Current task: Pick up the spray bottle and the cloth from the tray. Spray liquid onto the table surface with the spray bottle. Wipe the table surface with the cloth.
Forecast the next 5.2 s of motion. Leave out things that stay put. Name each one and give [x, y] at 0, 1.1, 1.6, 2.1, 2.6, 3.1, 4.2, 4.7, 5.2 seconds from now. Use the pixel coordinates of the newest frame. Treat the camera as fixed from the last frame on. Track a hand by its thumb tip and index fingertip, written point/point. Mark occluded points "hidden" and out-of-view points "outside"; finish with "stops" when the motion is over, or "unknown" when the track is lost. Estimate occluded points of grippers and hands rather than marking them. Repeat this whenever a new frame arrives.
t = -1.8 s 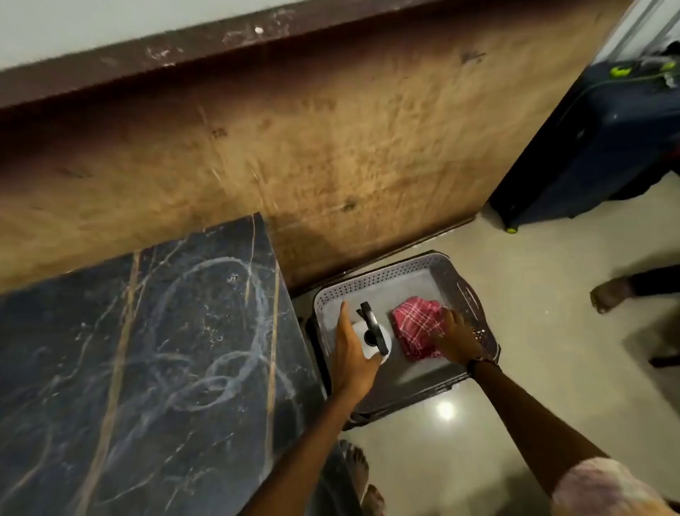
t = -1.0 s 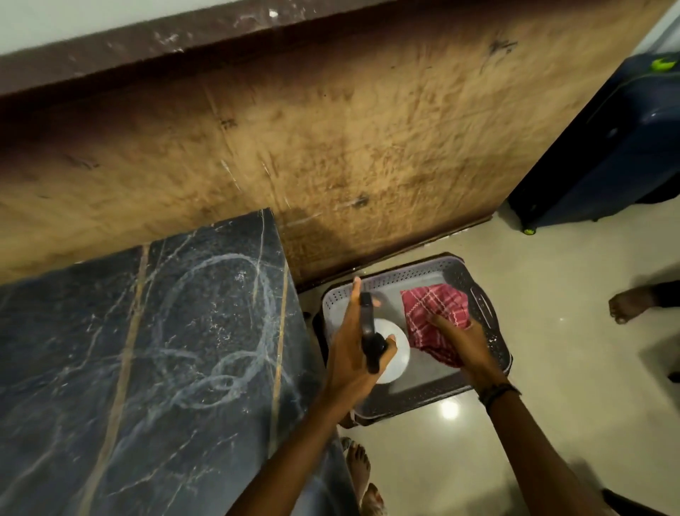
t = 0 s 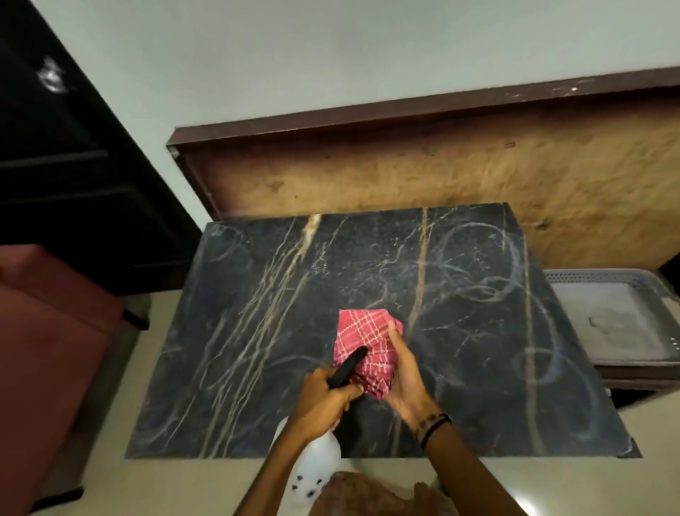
white spray bottle with black nozzle: [317, 447] [222, 509] [181, 512] [91, 494] [66, 479] [54, 492] [47, 459] [58, 451] [88, 413]
red checked cloth: [365, 349] [292, 376] [255, 383] [196, 376] [180, 378] [180, 384] [165, 423] [166, 385] [197, 339]
left hand: [361, 391]/[351, 403] [281, 421]/[280, 425] [252, 428]/[254, 423] [172, 424]/[175, 406] [150, 415]/[155, 398] [142, 433]/[147, 429] [69, 398]/[64, 392] [78, 391]/[74, 386] [108, 363]/[105, 359]
right hand: [386, 327]/[363, 329] [307, 346]/[283, 358] [271, 351]/[248, 366] [213, 347]/[192, 358] [196, 351]/[180, 358] [191, 357]/[188, 362] [152, 460]/[151, 430] [149, 415]/[153, 387] [179, 361]/[189, 341]

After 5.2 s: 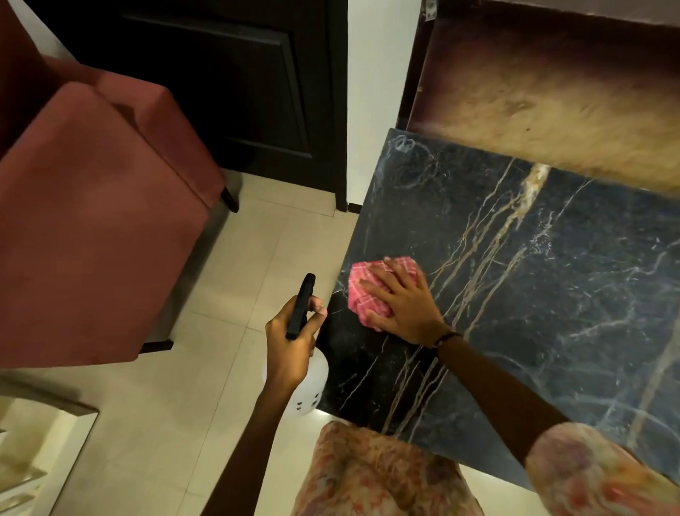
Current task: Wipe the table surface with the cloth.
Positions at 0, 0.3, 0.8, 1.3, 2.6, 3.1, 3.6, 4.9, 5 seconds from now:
white spray bottle with black nozzle: [307, 370] [320, 348] [333, 310] [348, 264] [388, 221] [420, 224] [455, 235] [504, 296] [504, 305]
red checked cloth: [379, 288] [377, 334] [363, 269] [376, 215] [404, 187] [425, 170] [475, 166] [551, 258] [580, 261]
left hand: [322, 310]/[323, 306] [332, 291]/[332, 287] [342, 257]/[343, 251] [358, 216]/[359, 211] [399, 175]/[399, 171] [440, 176]/[435, 178] [473, 192]/[473, 188] [513, 247]/[516, 240] [513, 254]/[514, 249]
right hand: [365, 313]/[365, 286] [377, 364]/[361, 333] [351, 301]/[345, 273] [364, 238]/[362, 212] [392, 205]/[392, 181] [411, 187]/[414, 167] [458, 179]/[463, 159] [539, 276]/[533, 247] [567, 272]/[560, 248]

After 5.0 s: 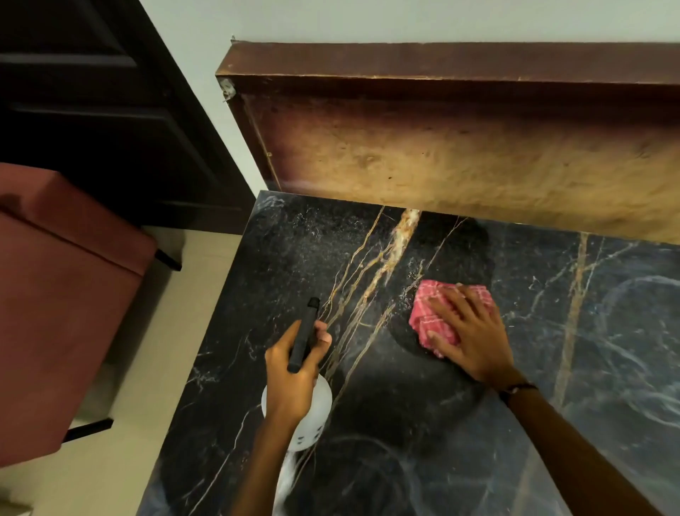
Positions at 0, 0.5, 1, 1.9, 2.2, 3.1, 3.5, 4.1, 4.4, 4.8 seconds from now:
white spray bottle with black nozzle: [312, 400] [301, 470] outside outside outside outside outside outside outside outside
red checked cloth: [446, 315] [394, 363] [325, 365] [357, 390] [321, 514] [275, 496] outside outside outside [515, 504]
left hand: [328, 336]/[329, 329] [315, 395]/[314, 386] [304, 433]/[301, 421] outside outside outside outside outside outside outside
right hand: [429, 331]/[431, 300] [381, 391]/[372, 351] [313, 397]/[306, 357] [339, 422]/[343, 379] outside/[302, 499] outside/[266, 480] outside outside outside outside/[492, 470]

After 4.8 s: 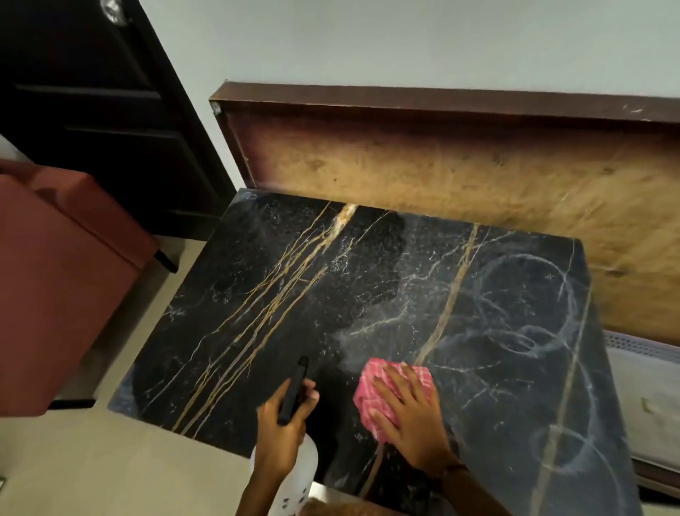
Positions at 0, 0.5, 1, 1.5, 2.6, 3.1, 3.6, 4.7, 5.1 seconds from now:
white spray bottle with black nozzle: [296, 462] [305, 421] [284, 366] [303, 322] [350, 257] [365, 257] [409, 262] [481, 289] [498, 312]
red checked cloth: [389, 395] [413, 360] [391, 360] [381, 329] [399, 249] [402, 244] [445, 248] [554, 275] [554, 298]
left hand: [314, 395]/[316, 388] [326, 362]/[328, 358] [304, 320]/[306, 313] [326, 282]/[326, 280] [373, 221]/[373, 222] [387, 224]/[387, 224] [428, 228]/[427, 228] [501, 251]/[500, 252] [518, 274]/[515, 272]
right hand: [375, 407]/[378, 375] [398, 373]/[399, 345] [379, 375]/[380, 343] [370, 344]/[372, 314] [388, 256]/[389, 240] [391, 250]/[392, 234] [434, 254]/[434, 237] [539, 280]/[544, 262] [541, 304]/[541, 283]

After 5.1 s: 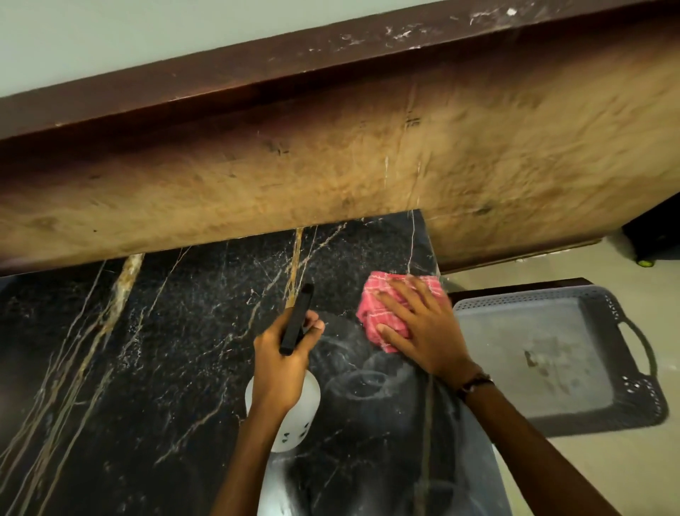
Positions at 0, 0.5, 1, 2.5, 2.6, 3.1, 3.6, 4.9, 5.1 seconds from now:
white spray bottle with black nozzle: [299, 398] [302, 472] outside outside outside outside outside outside outside
red checked cloth: [396, 307] [401, 341] [343, 349] [392, 386] [367, 380] [424, 378] [439, 453] outside outside
left hand: [319, 324]/[319, 319] [318, 383]/[317, 375] [282, 437]/[283, 432] outside outside outside outside outside outside
right hand: [381, 325]/[382, 289] [387, 361]/[385, 322] [328, 374]/[328, 338] [374, 411]/[376, 367] [346, 405]/[350, 362] [405, 404]/[409, 361] [419, 479]/[423, 426] outside/[428, 485] outside/[473, 510]

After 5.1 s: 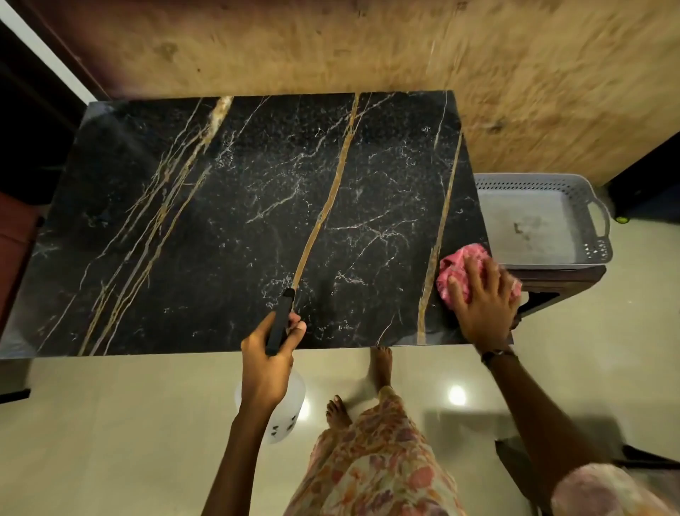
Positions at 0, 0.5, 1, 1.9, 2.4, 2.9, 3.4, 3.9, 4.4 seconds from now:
white spray bottle with black nozzle: [287, 394] [322, 370] [346, 352] [398, 171] [400, 123] [347, 138] [185, 154] [53, 154] [21, 169]
red checked cloth: [473, 276] [411, 321] [489, 315] [448, 139] [435, 94] [398, 91] [240, 100] [94, 111] [90, 113]
left hand: [302, 324]/[303, 319] [343, 308]/[344, 304] [372, 291]/[375, 285] [417, 128]/[415, 128] [415, 83]/[411, 90] [358, 98]/[359, 99] [195, 108]/[197, 111] [62, 111]/[58, 107] [23, 122]/[24, 121]
right hand: [452, 280]/[468, 265] [392, 336]/[402, 304] [479, 317]/[506, 308] [433, 138]/[446, 130] [425, 88]/[440, 83] [386, 88]/[392, 88] [221, 108]/[231, 94] [78, 121]/[86, 113] [70, 119]/[79, 104]

